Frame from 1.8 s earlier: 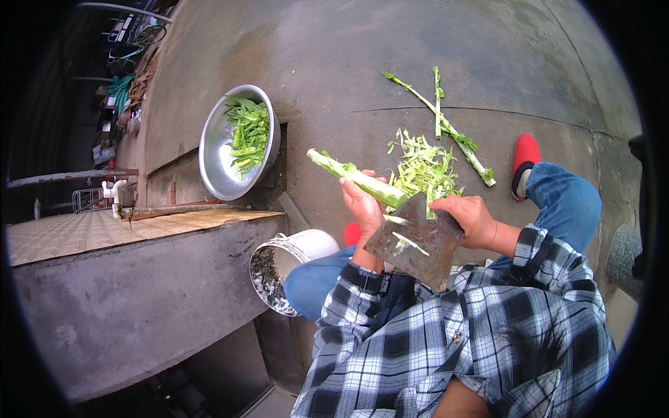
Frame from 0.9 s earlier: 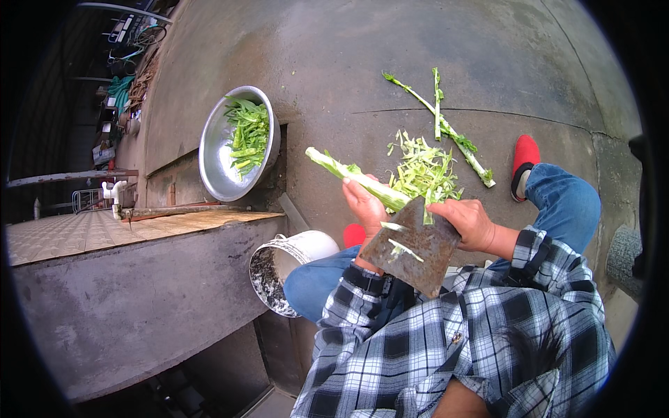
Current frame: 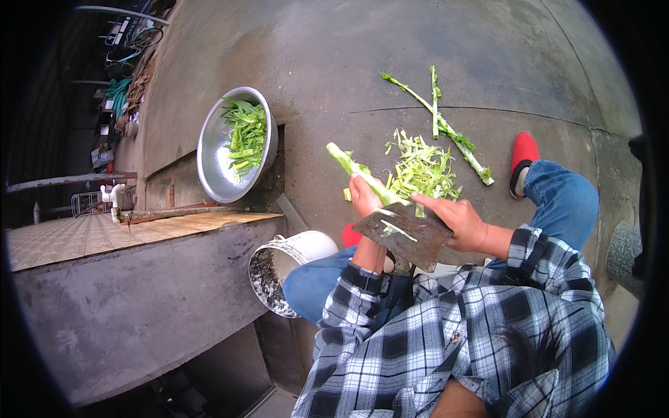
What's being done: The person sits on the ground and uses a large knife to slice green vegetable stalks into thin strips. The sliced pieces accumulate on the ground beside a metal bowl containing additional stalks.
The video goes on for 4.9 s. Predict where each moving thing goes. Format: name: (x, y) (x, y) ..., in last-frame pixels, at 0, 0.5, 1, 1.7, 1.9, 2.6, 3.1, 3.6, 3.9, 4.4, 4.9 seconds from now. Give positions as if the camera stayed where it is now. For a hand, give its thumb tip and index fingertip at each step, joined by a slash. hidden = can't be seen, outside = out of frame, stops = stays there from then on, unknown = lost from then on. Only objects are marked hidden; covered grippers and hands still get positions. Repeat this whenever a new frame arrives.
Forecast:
large steel cleaver: (408, 233) (408, 223) (404, 227) (411, 250) (412, 261) (407, 251) (405, 218) (406, 222) (405, 225) (407, 197) (458, 122)
thick green vegetable stalk: (366, 178) (359, 176) (378, 184) (375, 177) (375, 178) (387, 177) (397, 179) (403, 176) (406, 177) (428, 210) (408, 191)
left hand: (351, 175)/(367, 176) (352, 176)/(365, 177) (362, 179)/(380, 179) (354, 174)/(374, 175) (355, 175)/(375, 177) (370, 175)/(388, 175) (389, 185)/(409, 180) (414, 201)/(426, 188) (417, 204)/(422, 193) (430, 208)/(431, 207) (394, 183)/(413, 190)
right hand: (433, 230)/(415, 194) (432, 230)/(412, 196) (433, 214)/(416, 186) (439, 232)/(421, 206) (438, 242)/(419, 218) (439, 230)/(422, 204) (441, 214)/(427, 183) (440, 213)/(427, 181) (439, 212)/(427, 180) (441, 198)/(430, 163) (457, 155)/(458, 146)

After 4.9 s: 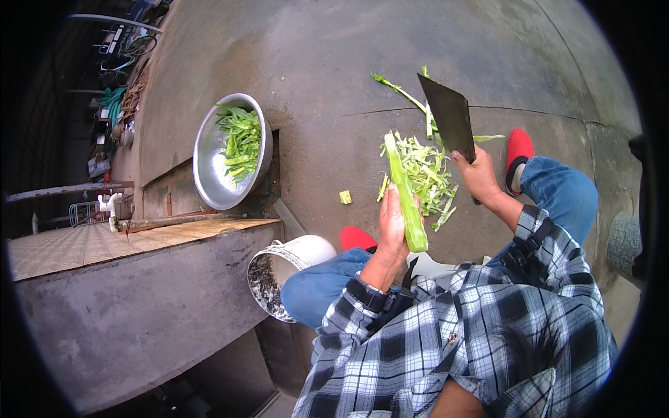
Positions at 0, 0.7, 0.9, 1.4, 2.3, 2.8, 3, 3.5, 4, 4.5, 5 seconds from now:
large steel cleaver: (452, 121) (441, 136) (452, 128) (454, 126) (442, 142) (440, 145) stops
thick green vegetable stalk: (403, 192) (375, 180) (376, 180) (406, 175) (403, 177) (408, 177) (406, 177) (405, 177) (402, 177) (408, 179) (408, 180)
left hand: (389, 184)/(409, 191) (364, 175)/(378, 167) (363, 175)/(377, 166) (431, 191)/(409, 172) (432, 192)/(410, 172) (436, 196)/(414, 174) (436, 196)/(413, 174) (435, 195)/(410, 173) (429, 192)/(404, 175) (436, 195)/(414, 177) (438, 195)/(414, 175)
right hand: (452, 154)/(453, 145) (437, 194)/(447, 179) (442, 193)/(458, 179) (438, 187)/(455, 173) (442, 193)/(443, 182) (441, 195)/(434, 188) (441, 192)/(432, 188) (440, 190)/(423, 188) (435, 184)/(425, 184) (439, 177)/(431, 188) (437, 180)/(428, 190)

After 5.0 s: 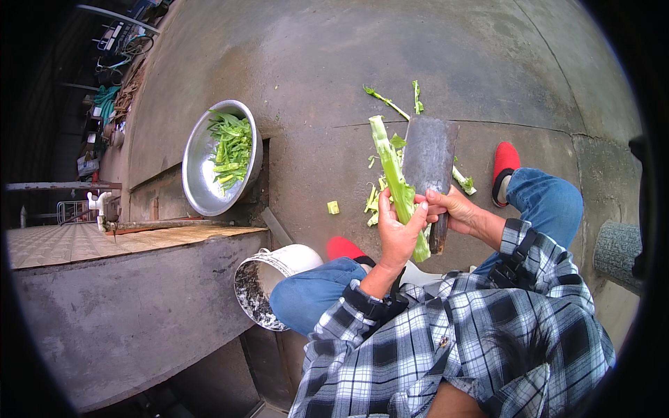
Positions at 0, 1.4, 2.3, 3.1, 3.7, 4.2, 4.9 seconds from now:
large steel cleaver: (429, 161) (443, 144) (462, 129) (403, 266) (402, 266) (402, 262) (392, 232)
thick green vegetable stalk: (397, 189) (375, 186) (367, 192) (346, 195) (345, 195) (345, 194) (343, 188)
left hand: (426, 204)/(403, 185) (399, 195)/(376, 182) (350, 184)/(374, 179) (327, 188)/(348, 186) (328, 188)/(347, 187) (327, 189)/(346, 188) (339, 187)/(352, 190)
right hand: (426, 190)/(416, 200) (430, 182)/(439, 181) (436, 187)/(446, 189) (426, 242)/(406, 219) (424, 243)/(406, 220) (424, 241)/(407, 216) (420, 237)/(398, 203)

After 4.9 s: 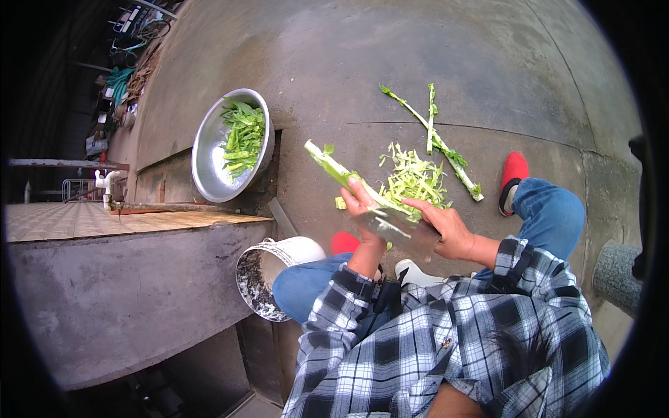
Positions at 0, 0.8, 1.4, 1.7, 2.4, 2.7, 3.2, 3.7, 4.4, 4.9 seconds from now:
large steel cleaver: (399, 230) (438, 149) (402, 255) (402, 272) (399, 246) (396, 251) (396, 232) (394, 225) (426, 165) (395, 262)
thick green vegetable stalk: (353, 183) (380, 191) (369, 185) (370, 187) (376, 185) (382, 183) (387, 189) (391, 190) (399, 201) (384, 187)
left hand: (350, 181)/(362, 186) (369, 179)/(384, 188) (352, 184)/(373, 184) (352, 185)/(373, 185) (360, 185)/(375, 185) (368, 187)/(384, 187) (378, 192)/(409, 186) (423, 226)/(419, 206) (386, 195)/(398, 197) (371, 195)/(389, 196)
right hand: (426, 238)/(407, 202) (439, 176)/(440, 177) (431, 240)/(417, 212) (430, 253)/(413, 231) (428, 237)/(415, 209) (427, 238)/(415, 208) (426, 227)/(416, 196) (427, 226)/(415, 194) (436, 196)/(436, 168) (433, 245)/(413, 219)

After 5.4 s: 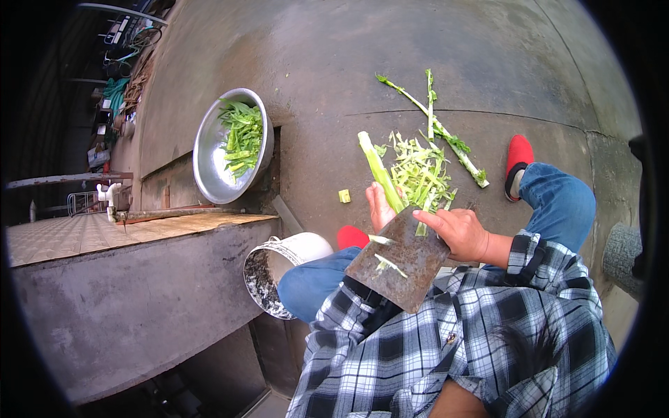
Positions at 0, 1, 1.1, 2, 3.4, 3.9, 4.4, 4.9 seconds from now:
large steel cleaver: (399, 258) (400, 213) (402, 221) (405, 185) (400, 240) (398, 236) (400, 228) (399, 211)
thick green vegetable stalk: (383, 177) (397, 175) (401, 176) (425, 217) (391, 176) (391, 177) (396, 178) (410, 174)
left hand: (373, 186)/(387, 188) (417, 216)/(424, 201) (420, 221)/(428, 204) (422, 202)/(431, 207) (382, 187)/(406, 182) (384, 189)/(407, 183) (398, 197)/(415, 190) (423, 212)/(425, 206)
right hand: (438, 238)/(417, 211) (437, 211)/(425, 177) (436, 214)/(424, 179) (439, 191)/(427, 159) (435, 224)/(422, 202) (431, 228)/(419, 201) (433, 220)/(424, 196) (434, 208)/(426, 175)

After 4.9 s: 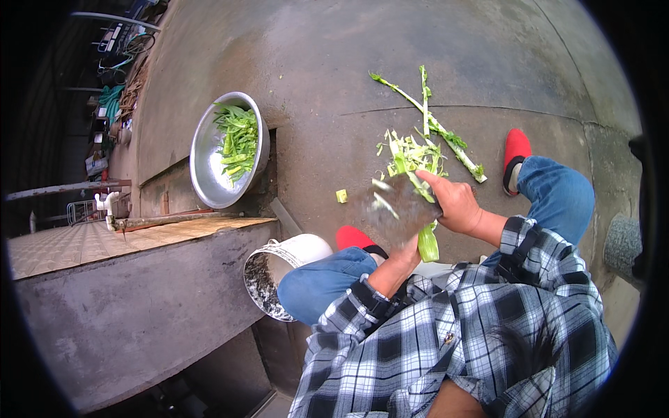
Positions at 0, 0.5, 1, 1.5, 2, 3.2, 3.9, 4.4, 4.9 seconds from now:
large steel cleaver: (395, 210) (437, 128) (399, 210) (397, 216) (429, 171) (398, 252) (399, 231) (398, 211) (403, 207)
thick green vegetable stalk: (406, 172) (406, 200) (395, 170) (398, 170) (401, 196) (378, 177) (389, 177) (394, 173) (420, 246)
left hand: (420, 210)/(421, 204) (395, 193)/(412, 199) (410, 193)/(412, 182) (418, 205)/(419, 197) (391, 187)/(405, 181) (364, 181)/(384, 174) (384, 186)/(407, 178) (414, 203)/(414, 191) (422, 208)/(422, 197)
right hand: (431, 206)/(421, 173) (443, 163)/(441, 146) (435, 205)/(424, 167) (435, 203)/(419, 173) (440, 188)/(433, 157) (437, 233)/(413, 208) (434, 218)/(418, 189) (435, 203)/(421, 172) (437, 205)/(423, 171)

